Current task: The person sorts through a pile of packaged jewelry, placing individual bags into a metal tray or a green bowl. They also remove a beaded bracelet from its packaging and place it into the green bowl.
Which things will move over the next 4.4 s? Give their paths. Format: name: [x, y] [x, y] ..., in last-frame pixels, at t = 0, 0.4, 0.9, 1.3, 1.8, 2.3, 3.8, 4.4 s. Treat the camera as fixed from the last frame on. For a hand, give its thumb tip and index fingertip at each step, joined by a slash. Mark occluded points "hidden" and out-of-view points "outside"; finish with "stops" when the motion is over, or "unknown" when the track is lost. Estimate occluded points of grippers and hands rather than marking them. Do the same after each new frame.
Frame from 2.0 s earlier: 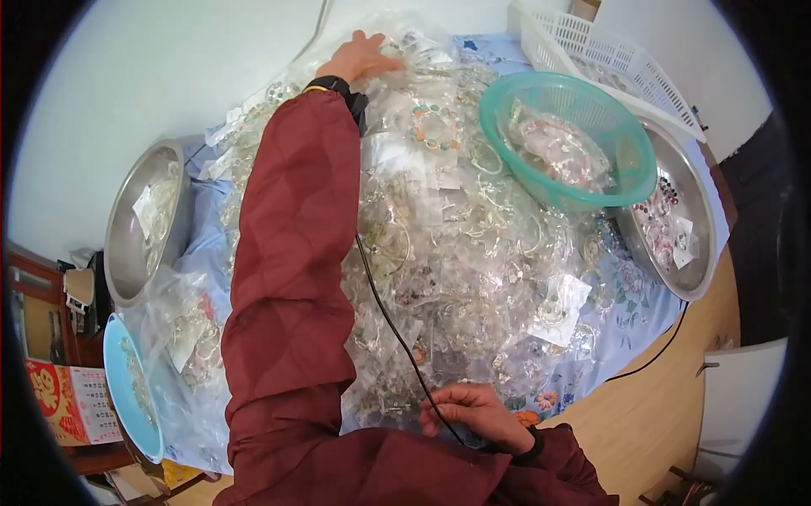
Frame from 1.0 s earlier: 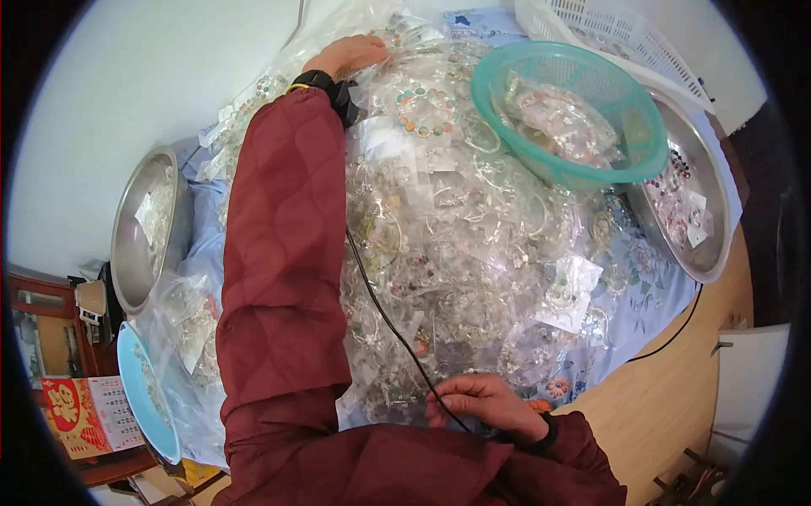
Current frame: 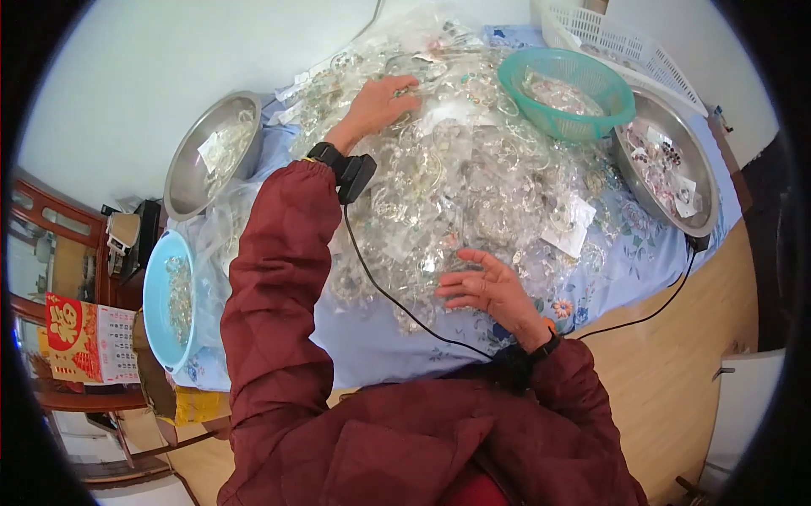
pile of jewelry in clear bags: [444, 177] [438, 178] [456, 172] [482, 180] [478, 185] [456, 176] [447, 178] [452, 172]
left hand: [414, 102]/[412, 85] [414, 154]/[420, 125] [431, 56]/[427, 41] [469, 53]/[461, 41] [455, 73]/[455, 71] [458, 93]/[458, 86] [407, 72]/[393, 71] [404, 106]/[403, 76]

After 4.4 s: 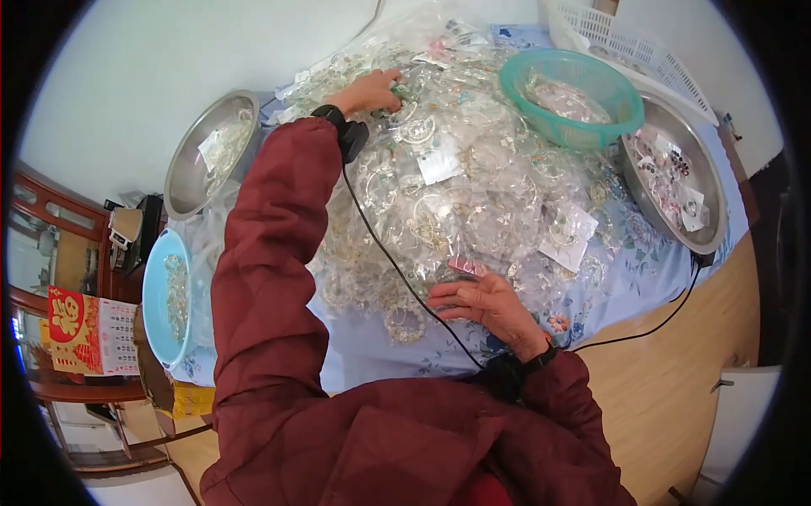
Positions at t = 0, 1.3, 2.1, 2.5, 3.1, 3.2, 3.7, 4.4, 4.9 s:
pile of jewelry in clear bags: [450, 177] [439, 186] [427, 204] [431, 233] [431, 237] [427, 238] [414, 235] [404, 211] [418, 202]
left hand: [401, 108]/[401, 76] [384, 72]/[403, 47] [363, 191]/[384, 141] [419, 332]/[430, 302] [404, 304]/[409, 284] [400, 310]/[407, 294] [404, 344]/[409, 333] [389, 293]/[399, 281] [395, 263]/[404, 255]
right hand: [463, 290]/[448, 267] [466, 291]/[454, 270] [465, 291]/[453, 261] [464, 288]/[454, 267] [478, 279]/[471, 264] [477, 280]/[471, 265] [483, 283]/[471, 278] [497, 305]/[467, 279] [511, 262]/[480, 235]

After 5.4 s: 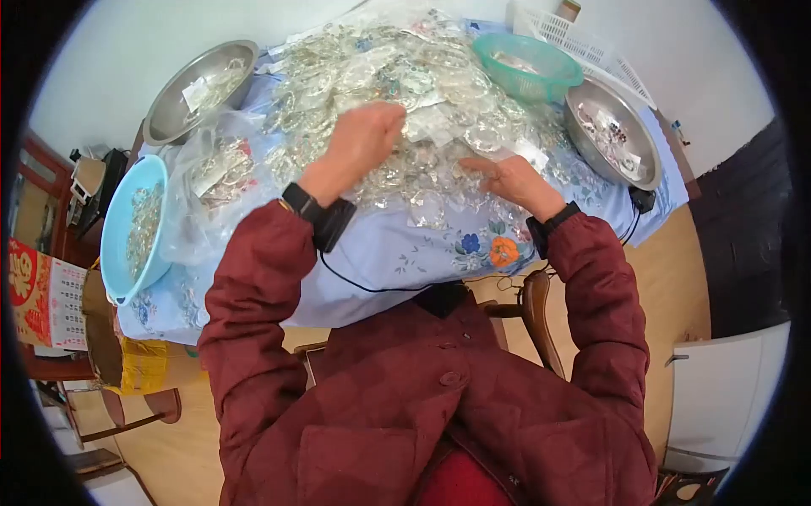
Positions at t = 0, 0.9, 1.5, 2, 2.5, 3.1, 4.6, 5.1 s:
pile of jewelry in clear bags: [405, 114] [445, 115] [414, 116] [395, 112] [404, 119] [406, 128] [427, 133] [414, 139]
left hand: [396, 125]/[396, 121] [467, 72]/[449, 59] [413, 83]/[414, 71] [426, 132]/[433, 115] [383, 127]/[379, 111] [423, 173]/[437, 154] [427, 147]/[424, 127] [422, 153]/[422, 123]
right hand: [490, 187]/[468, 163] [501, 134]/[506, 139] [520, 130]/[516, 129] [455, 121]/[446, 94] [485, 156]/[475, 122] [481, 182]/[477, 151] [515, 141]/[524, 123] [512, 126]/[524, 107]

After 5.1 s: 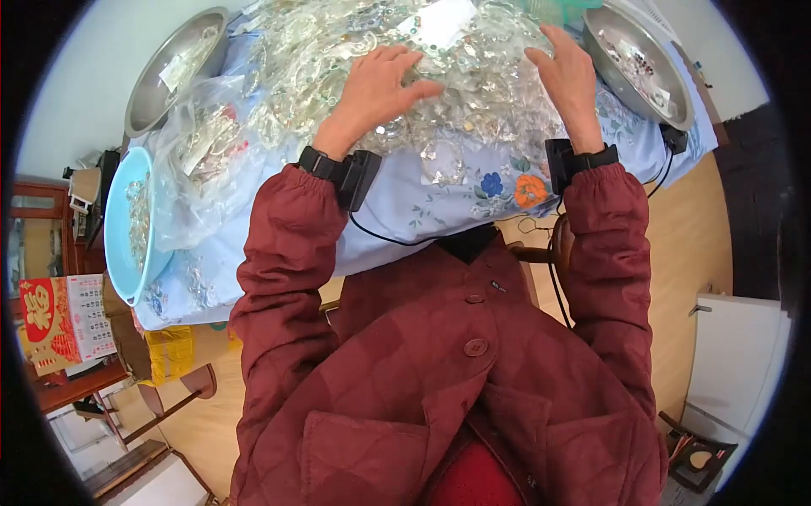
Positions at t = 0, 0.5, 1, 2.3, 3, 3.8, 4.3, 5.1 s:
pile of jewelry in clear bags: [412, 70] [409, 73] [399, 57] stops
clear bag with green and silver bracelet: [332, 91] [332, 91] [395, 66] [305, 129] [368, 99] [330, 96] [145, 157] hidden
left hand: [424, 84]/[420, 51] [420, 72]/[413, 50] [391, 52]/[383, 46] [332, 111]/[339, 123] [365, 106]/[376, 112] [321, 100]/[327, 103] [162, 149]/[169, 143] [335, 103]/[317, 81]
right hand: [529, 48]/[541, 27] [477, 94]/[474, 64] [473, 79]/[478, 47] [413, 92]/[411, 93] [412, 92]/[407, 92] [446, 94]/[434, 93] [445, 104]/[437, 99] [440, 108]/[432, 103]

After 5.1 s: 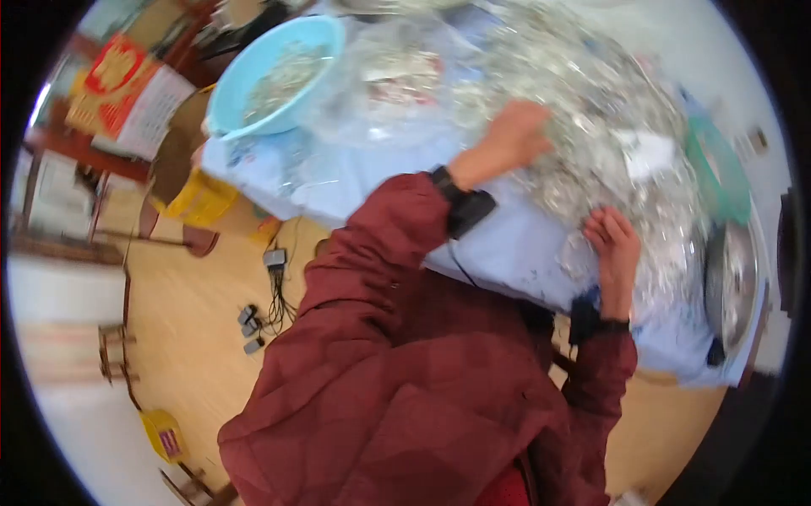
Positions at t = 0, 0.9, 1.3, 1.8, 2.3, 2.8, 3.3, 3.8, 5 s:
pale green beaded bracelet: hidden [561, 137] [576, 160] [618, 197] [675, 220] hidden hidden hidden hidden
white packet with dark green bead bracelet: [646, 152] [646, 152] [646, 152] [646, 152] [646, 152] [646, 152] [645, 156] [675, 122] [586, 169]
left hand: [548, 145]/[547, 116] [552, 139]/[556, 125] [598, 157]/[598, 157] [615, 181]/[615, 174] [593, 153]/[595, 159] [590, 154]/[592, 159] [589, 154]/[593, 161] [589, 154]/[593, 159] [594, 177]/[601, 170]
right hand: [609, 215]/[605, 205] [612, 221]/[605, 210] [632, 194]/[612, 179] [638, 202]/[625, 195] [689, 226]/[681, 224] [736, 195]/[729, 186] [675, 161]/[680, 139] [689, 140]/[695, 136] [607, 188]/[614, 186]

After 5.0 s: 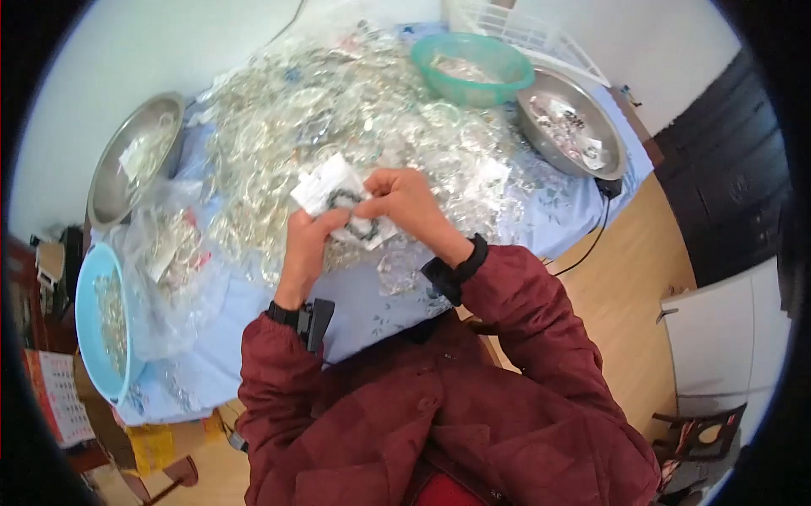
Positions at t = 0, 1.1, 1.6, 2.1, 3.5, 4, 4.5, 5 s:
white packet with dark green bead bracelet: [342, 202] [395, 185] [398, 243] [364, 216] hidden [358, 226] [360, 236] [355, 232]
left hand: [342, 216]/[346, 199] [365, 215]/[376, 209] [374, 278]/[376, 274] [350, 243]/[350, 243] unknown
right hand: [362, 209]/[367, 200] [407, 201]/[398, 193] [427, 246]/[420, 238] [531, 211]/[522, 204] unknown

